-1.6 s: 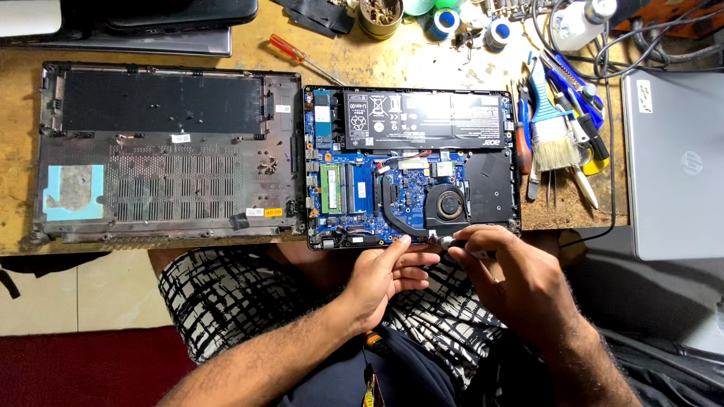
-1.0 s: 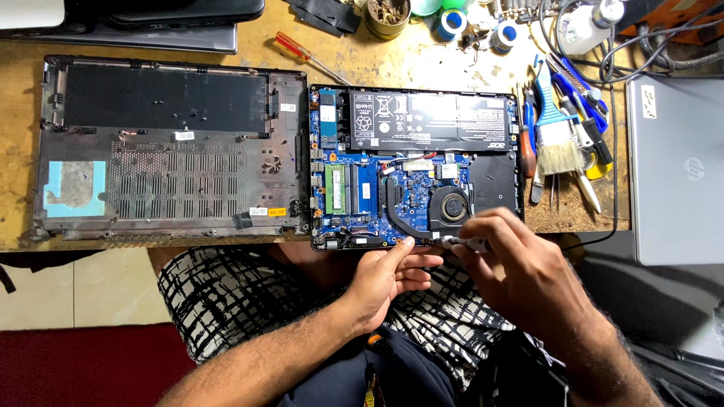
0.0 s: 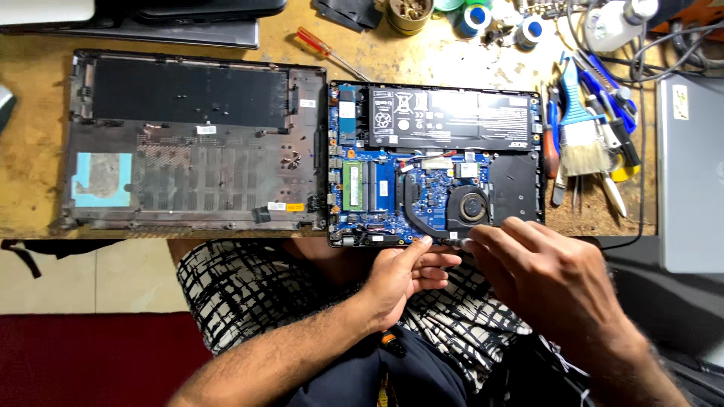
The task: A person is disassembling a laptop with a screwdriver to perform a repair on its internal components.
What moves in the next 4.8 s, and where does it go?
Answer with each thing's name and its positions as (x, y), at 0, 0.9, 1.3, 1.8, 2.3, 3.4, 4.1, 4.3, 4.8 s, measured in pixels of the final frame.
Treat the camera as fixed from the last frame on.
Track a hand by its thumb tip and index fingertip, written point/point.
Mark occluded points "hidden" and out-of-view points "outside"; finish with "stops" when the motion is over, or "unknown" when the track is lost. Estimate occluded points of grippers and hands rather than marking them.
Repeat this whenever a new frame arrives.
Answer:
silver and black precision screwdriver: (473, 244) (478, 243) (538, 201) (518, 183) (518, 186) (436, 220) (433, 193) (410, 150) (387, 137)
left hand: (429, 239)/(449, 252) (430, 239)/(451, 252) (388, 272)/(403, 283) (170, 161)/(174, 153) (205, 114)/(203, 114) (349, 216)/(346, 194) (324, 195)/(334, 166) (322, 185)/(332, 149) (335, 174)/(351, 129)
right hand: (473, 247)/(476, 239) (482, 258)/(480, 235) (554, 204)/(549, 198) (530, 189)/(532, 187) (526, 189)/(528, 187) (439, 225)/(465, 215) (423, 206)/(459, 185) (402, 160)/(411, 137) (375, 150)/(381, 129)

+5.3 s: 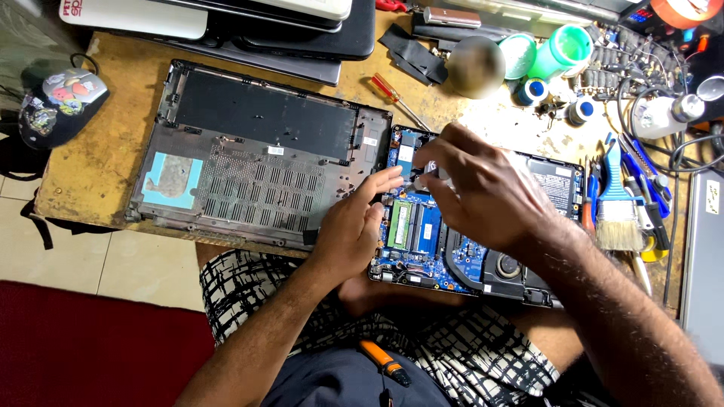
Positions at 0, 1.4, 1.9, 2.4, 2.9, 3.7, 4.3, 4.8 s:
silver and black precision screwdriver: (430, 177) (425, 177) (428, 181) (427, 186) (465, 209) (465, 224) (444, 236) (418, 239)
left hand: (378, 209)/(396, 168) (275, 139)/(278, 136) (288, 130)/(286, 139) (358, 194)/(355, 207) (383, 206)/(386, 204) (380, 212)/(384, 215) (354, 223)/(368, 203) (360, 243)/(386, 228)
right hand: (423, 173)/(418, 161) (414, 183)/(422, 168) (416, 191)/(409, 159) (423, 189)/(432, 183) (459, 211)/(460, 209) (457, 224)/(461, 221) (426, 246)/(448, 217) (404, 247)/(403, 227)

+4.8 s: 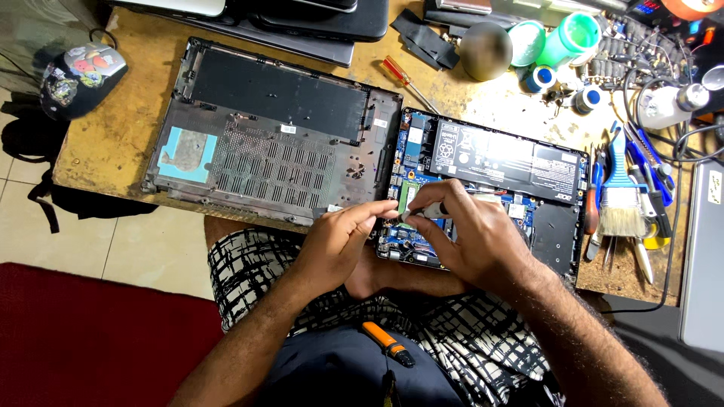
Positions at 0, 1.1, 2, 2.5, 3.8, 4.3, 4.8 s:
silver and black precision screwdriver: (428, 211) (410, 219) (407, 212) (401, 211) (451, 213) (550, 281) (528, 290)
left hand: (371, 216)/(396, 203) (367, 218)/(392, 204) (368, 218)/(390, 196) (368, 217)/(386, 190) (271, 94)/(275, 98) (441, 253)/(442, 242) (475, 270)/(474, 258)
right hand: (414, 219)/(414, 199) (402, 223)/(402, 214) (399, 219)/(385, 186) (395, 214)/(395, 206) (423, 214)/(426, 207) (566, 291)/(567, 285) (545, 299)/(562, 298)

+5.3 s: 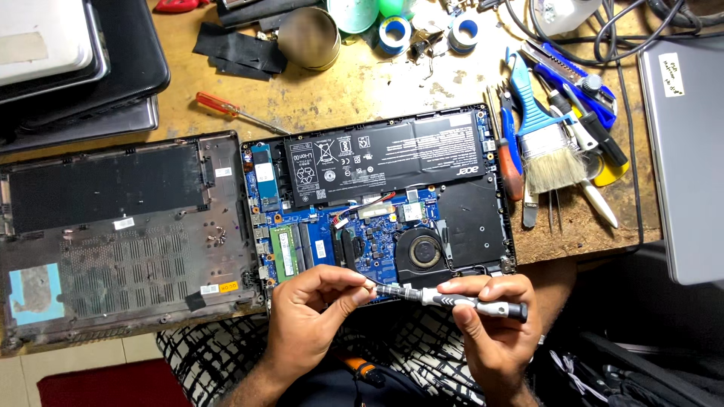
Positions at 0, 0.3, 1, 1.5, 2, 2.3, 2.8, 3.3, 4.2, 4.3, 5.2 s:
silver and black precision screwdriver: (447, 300) (447, 301) (457, 284) (505, 226) (500, 223) (499, 225) (499, 229) (507, 223) (430, 204) (424, 205) (413, 205)
left hand: (370, 295)/(364, 283) (368, 294)/(364, 282) (333, 276)/(336, 249) (242, 245)/(266, 234) (249, 244)/(267, 234) (260, 244)/(272, 235) (380, 212)/(389, 207) (383, 200)/(376, 206) (379, 210)/(394, 203) (380, 208)/(393, 202) (383, 207)/(388, 197)
right hand: (462, 307)/(487, 300) (461, 311)/(486, 302) (461, 293)/(498, 276) (526, 223)/(554, 215) (525, 222)/(548, 215) (524, 222)/(547, 219) (530, 228)/(554, 221) (534, 218)/(566, 211) (412, 212)/(435, 190) (408, 213)/(425, 191) (399, 215)/(408, 194)

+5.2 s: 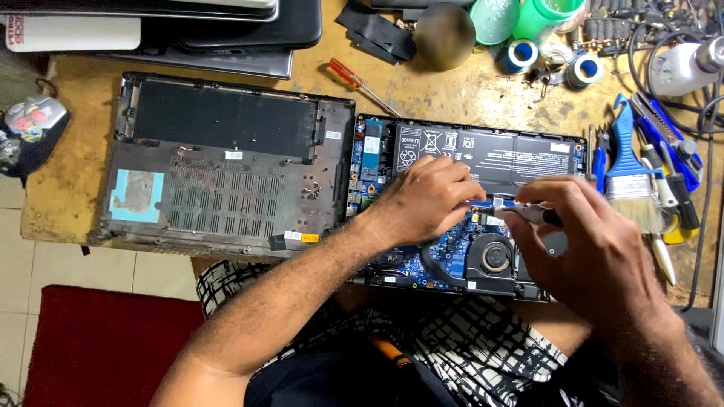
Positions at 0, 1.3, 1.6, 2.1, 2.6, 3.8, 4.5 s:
silver and black precision screwdriver: (527, 211) (512, 206) (501, 205) (508, 208) (568, 203) (561, 250) (580, 300)
left hand: (469, 209)/(478, 201) (472, 213)/(479, 199) (465, 217)/(480, 195) (467, 215)/(471, 205) (468, 211)/(454, 215) (402, 211)/(399, 210) (468, 251)/(467, 220)
right hand: (509, 217)/(524, 200) (504, 208)/(505, 177) (492, 202)/(509, 180) (505, 214)/(492, 171) (576, 206)/(581, 208) (564, 254)/(614, 240) (571, 316)/(656, 339)

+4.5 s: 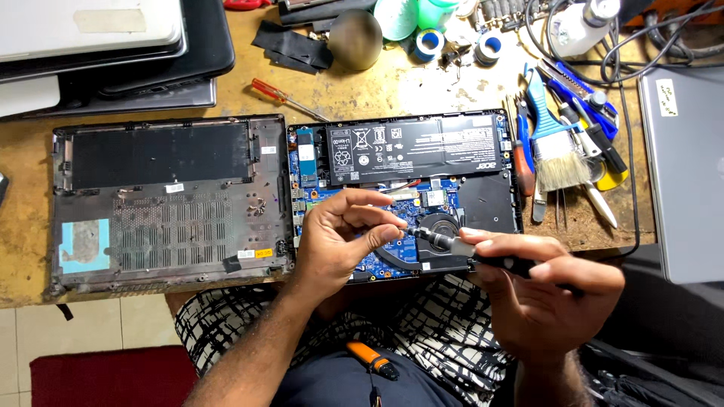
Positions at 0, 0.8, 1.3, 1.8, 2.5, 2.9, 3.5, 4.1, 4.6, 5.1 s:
silver and black precision screwdriver: (486, 256) (508, 190) (502, 188) (483, 184) (476, 184) (475, 186) (477, 185) (470, 176) (478, 188) (536, 183)
left hand: (399, 234)/(392, 205) (431, 198)/(443, 174) (431, 197)/(445, 176) (427, 197)/(443, 177) (427, 198)/(445, 180) (417, 206)/(431, 187) (406, 222)/(415, 202) (417, 220)/(435, 197) (415, 219)/(436, 194) (423, 205)/(434, 190)
right hand: (482, 272)/(551, 276) (487, 195)/(519, 176) (480, 194)/(510, 178) (467, 198)/(476, 164) (470, 191)/(460, 155) (465, 199)/(455, 150) (460, 193)/(462, 158) (456, 182)/(471, 162) (467, 195)/(456, 143) (504, 184)/(510, 174)

